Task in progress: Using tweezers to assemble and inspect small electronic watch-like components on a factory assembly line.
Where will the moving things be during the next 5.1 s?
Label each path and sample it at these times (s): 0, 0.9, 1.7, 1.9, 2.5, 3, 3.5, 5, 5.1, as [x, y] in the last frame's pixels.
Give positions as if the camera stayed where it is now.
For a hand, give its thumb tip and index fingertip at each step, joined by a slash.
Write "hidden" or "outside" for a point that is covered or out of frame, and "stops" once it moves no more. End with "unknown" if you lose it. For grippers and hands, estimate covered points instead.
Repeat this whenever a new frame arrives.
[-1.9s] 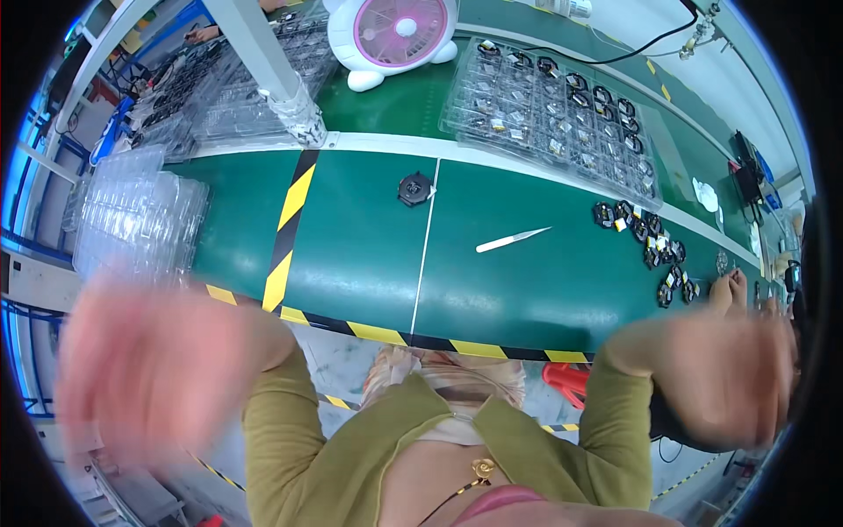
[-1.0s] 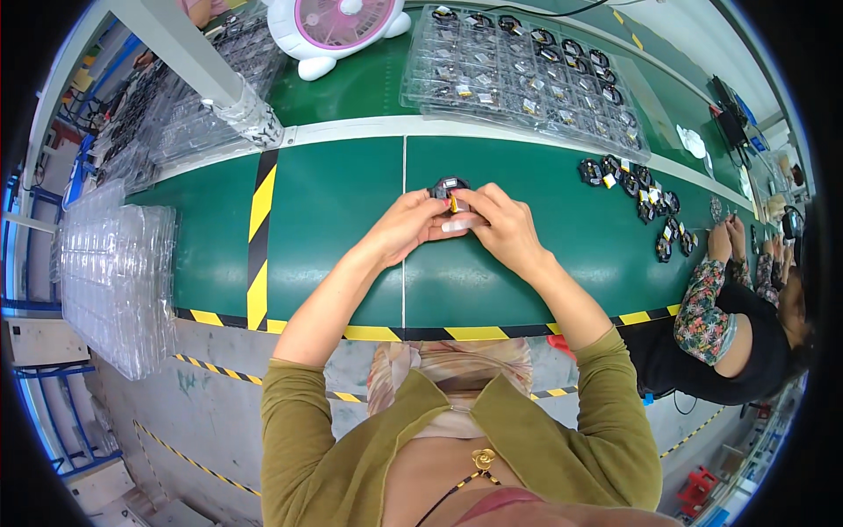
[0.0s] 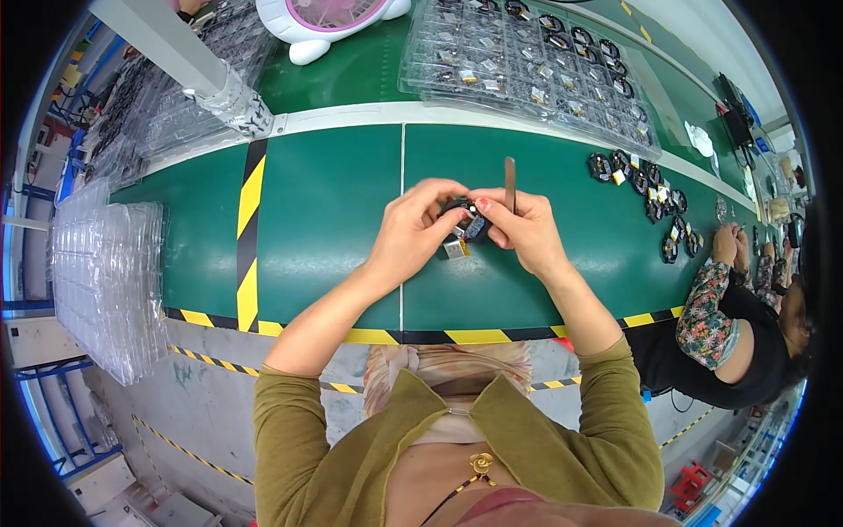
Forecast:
metal tweezers: [510, 195] [502, 193] [501, 194] [500, 196] [492, 205] [491, 208] [485, 242] [496, 203] [496, 211]
black round watch module: [465, 221] [459, 210] [457, 208] [457, 208] [457, 216] [461, 220] [461, 204] [439, 196] [437, 194]
left hand: [460, 214]/[455, 202] [450, 205]/[447, 196] [448, 207]/[447, 201] [448, 208]/[446, 203] [453, 211]/[449, 187] [453, 209]/[457, 182] [450, 206]/[459, 184] [433, 195]/[447, 181] [430, 193]/[442, 179]
right hand: [483, 202]/[470, 196] [479, 211]/[467, 197] [476, 213]/[466, 198] [476, 214]/[465, 199] [476, 219]/[468, 202] [477, 221]/[467, 202] [473, 226]/[469, 211] [488, 206]/[479, 193] [487, 212]/[477, 198]

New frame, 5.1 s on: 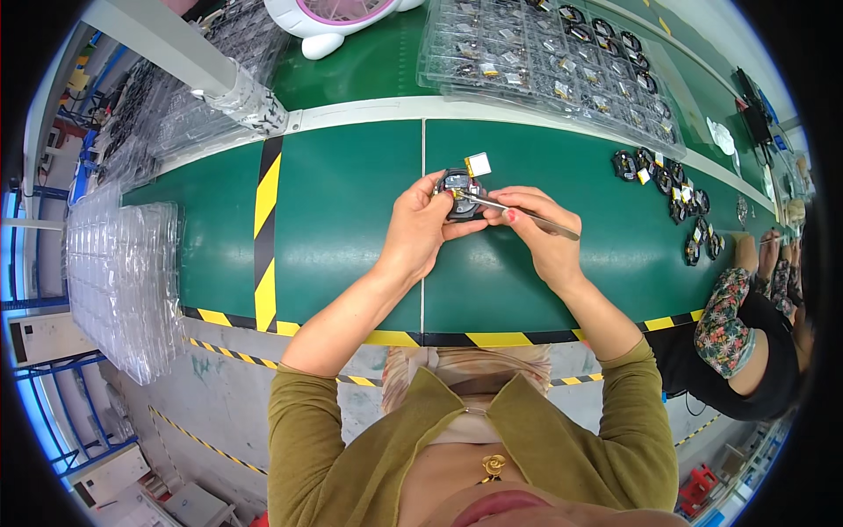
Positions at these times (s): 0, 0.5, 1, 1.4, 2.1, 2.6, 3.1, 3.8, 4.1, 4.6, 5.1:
metal tweezers: [522, 216] [516, 219] [521, 204] [525, 203] [529, 202] [537, 206] [478, 256] [557, 190] [557, 172] hidden hidden
black round watch module: [460, 195] [461, 195] [464, 195] [467, 196] [472, 200] [462, 191] [479, 203] [589, 187] [620, 184] [658, 181] [658, 181]
left hand: [451, 192]/[464, 177] [452, 195]/[461, 175] [456, 192]/[468, 176] [459, 196]/[468, 175] [465, 202]/[474, 178] [450, 180]/[467, 171] [457, 183]/[484, 184] [568, 217]/[587, 171] [649, 210]/[669, 180] [415, 49]/[402, 29] [462, 21]/[444, 30]
right hand: [511, 213]/[500, 199] [501, 219]/[493, 202] [516, 205]/[503, 190] [522, 198]/[510, 187] [528, 195]/[515, 187] [531, 202]/[530, 176] [471, 249]/[462, 257] [565, 202]/[568, 183] [575, 157]/[580, 130] [634, 77]/[641, 80] [620, 40]/[628, 41]

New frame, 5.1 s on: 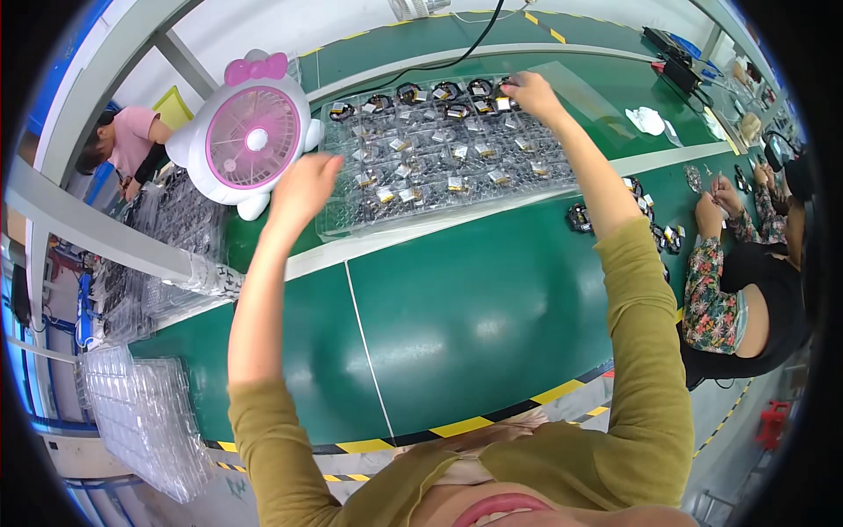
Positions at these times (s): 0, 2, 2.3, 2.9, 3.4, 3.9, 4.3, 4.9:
metal tweezers: hidden hidden hidden hidden hidden [465, 259] [460, 277] [451, 309]
black round watch module: hidden [410, 291] [418, 295] [399, 277] [389, 267] [368, 271] [382, 293] [409, 326]
black round watch module: hidden hidden [482, 119] [488, 276] stops
black round watch module: hidden hidden hidden hidden [514, 106] [414, 309] [414, 309] hidden
left hand: [337, 165]/[328, 176] [409, 287]/[416, 268] [412, 292]/[419, 279] [391, 273]/[405, 258] [381, 266]/[391, 248] [359, 271]/[368, 255] [358, 287]/[380, 268] [391, 318]/[409, 288]
right hand: [496, 90]/[506, 85] [464, 114]/[491, 109] [472, 115]/[489, 106] [474, 159]/[486, 148] [505, 108]/[521, 107] [459, 274]/[465, 251] [469, 261]/[469, 241] [427, 335]/[422, 322]

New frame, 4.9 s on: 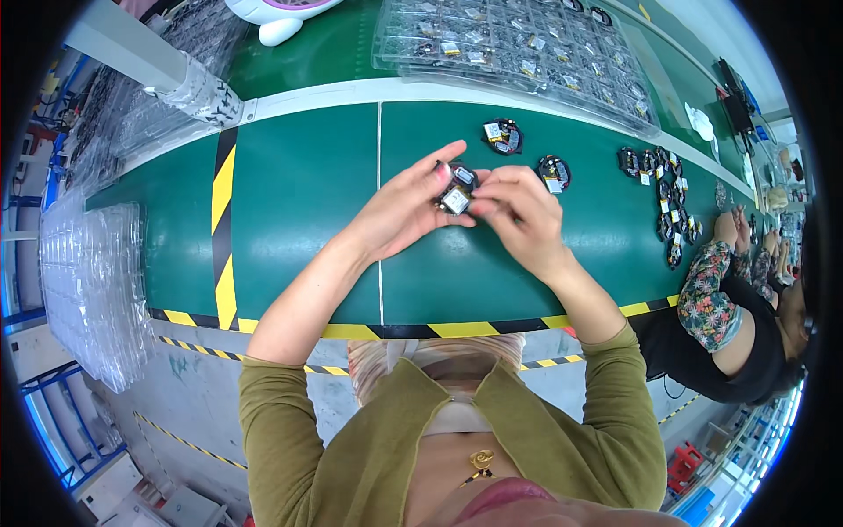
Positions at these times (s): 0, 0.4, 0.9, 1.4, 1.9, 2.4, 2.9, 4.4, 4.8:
metal tweezers: [513, 187] [500, 208] [511, 200] [519, 181] [506, 183] [501, 185] [498, 202] [504, 183] [506, 183]
black round watch module: [457, 190] [460, 198] [459, 191] [446, 182] [441, 180] [443, 181] [441, 179] [448, 178] [449, 178]
left hand: [445, 170]/[465, 149] [443, 168]/[467, 159] [450, 185]/[462, 168] [433, 172]/[450, 160] [434, 174]/[451, 160] [434, 178]/[448, 167] [432, 176]/[442, 160] [442, 180]/[449, 160] [442, 179]/[449, 160]
right hand: [473, 207]/[476, 189] [479, 207]/[475, 180] [487, 192]/[489, 167] [523, 172]/[502, 164] [497, 181]/[486, 166] [492, 183]/[481, 170] [478, 203]/[476, 184] [505, 175]/[489, 165] [507, 175]/[490, 165]

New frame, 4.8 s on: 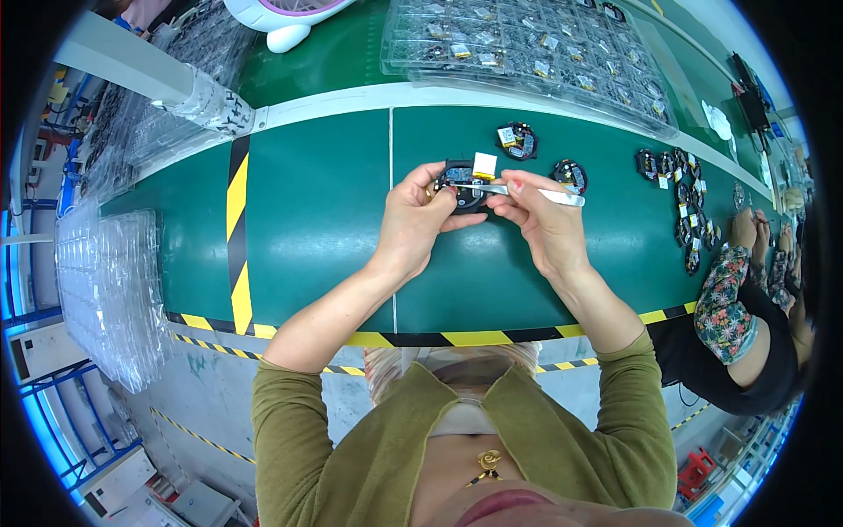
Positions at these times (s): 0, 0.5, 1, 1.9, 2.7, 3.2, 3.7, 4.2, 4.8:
metal tweezers: [519, 191] [520, 192] [522, 192] [472, 242] [516, 189] [511, 202] [519, 201] stops
black round watch module: [461, 186] [460, 187] [462, 186] [465, 184] [482, 211] [472, 202] [471, 208] [470, 209] [481, 207]
right hand: [520, 183]/[503, 172] [519, 184]/[503, 173] [523, 181]/[508, 171] [465, 237]/[454, 246] [497, 201]/[488, 185] [488, 211]/[481, 190] [491, 213]/[484, 191] [490, 215]/[482, 199] [505, 201]/[526, 222]

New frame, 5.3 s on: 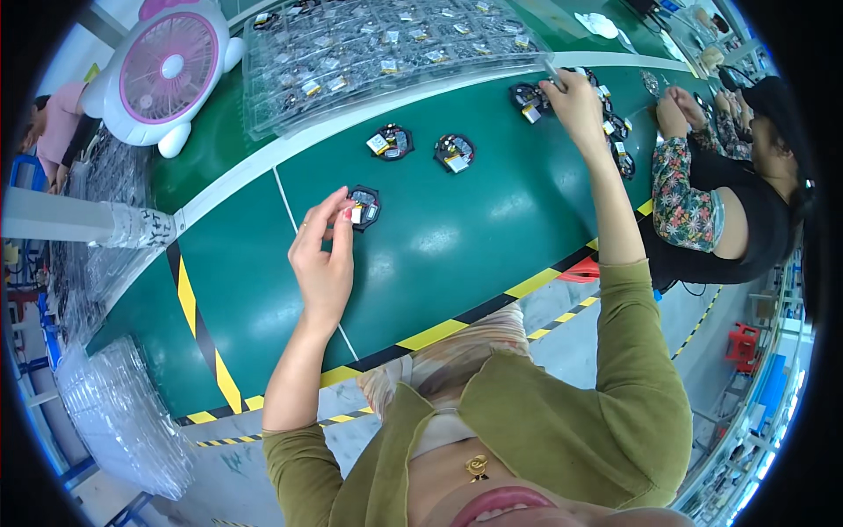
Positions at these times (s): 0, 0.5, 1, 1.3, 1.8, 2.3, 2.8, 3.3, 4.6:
metal tweezers: [555, 76] [430, 142] [405, 187] [414, 199] [402, 220] [409, 212] [410, 212] [407, 215] [396, 260]
black round watch module: [529, 100] [508, 107] stops
black round watch module: [454, 152] [415, 174] [364, 210] [366, 219] [360, 224] [360, 224] [362, 228] [364, 231] [363, 216]
left hand: [346, 214]/[343, 192] [368, 215]/[357, 181] [354, 220]/[345, 181] [361, 216]/[346, 201] [358, 221]/[349, 217] [359, 222]/[351, 218] [361, 226]/[352, 224] [359, 224]/[352, 203] [361, 225]/[356, 190]
right hand: [537, 85]/[544, 74] [420, 160]/[424, 149] [385, 203]/[379, 191] [394, 213]/[412, 225] [385, 227]/[374, 206] [385, 226]/[406, 237] [386, 226]/[411, 235] [391, 224]/[388, 225] [392, 245]/[368, 229]

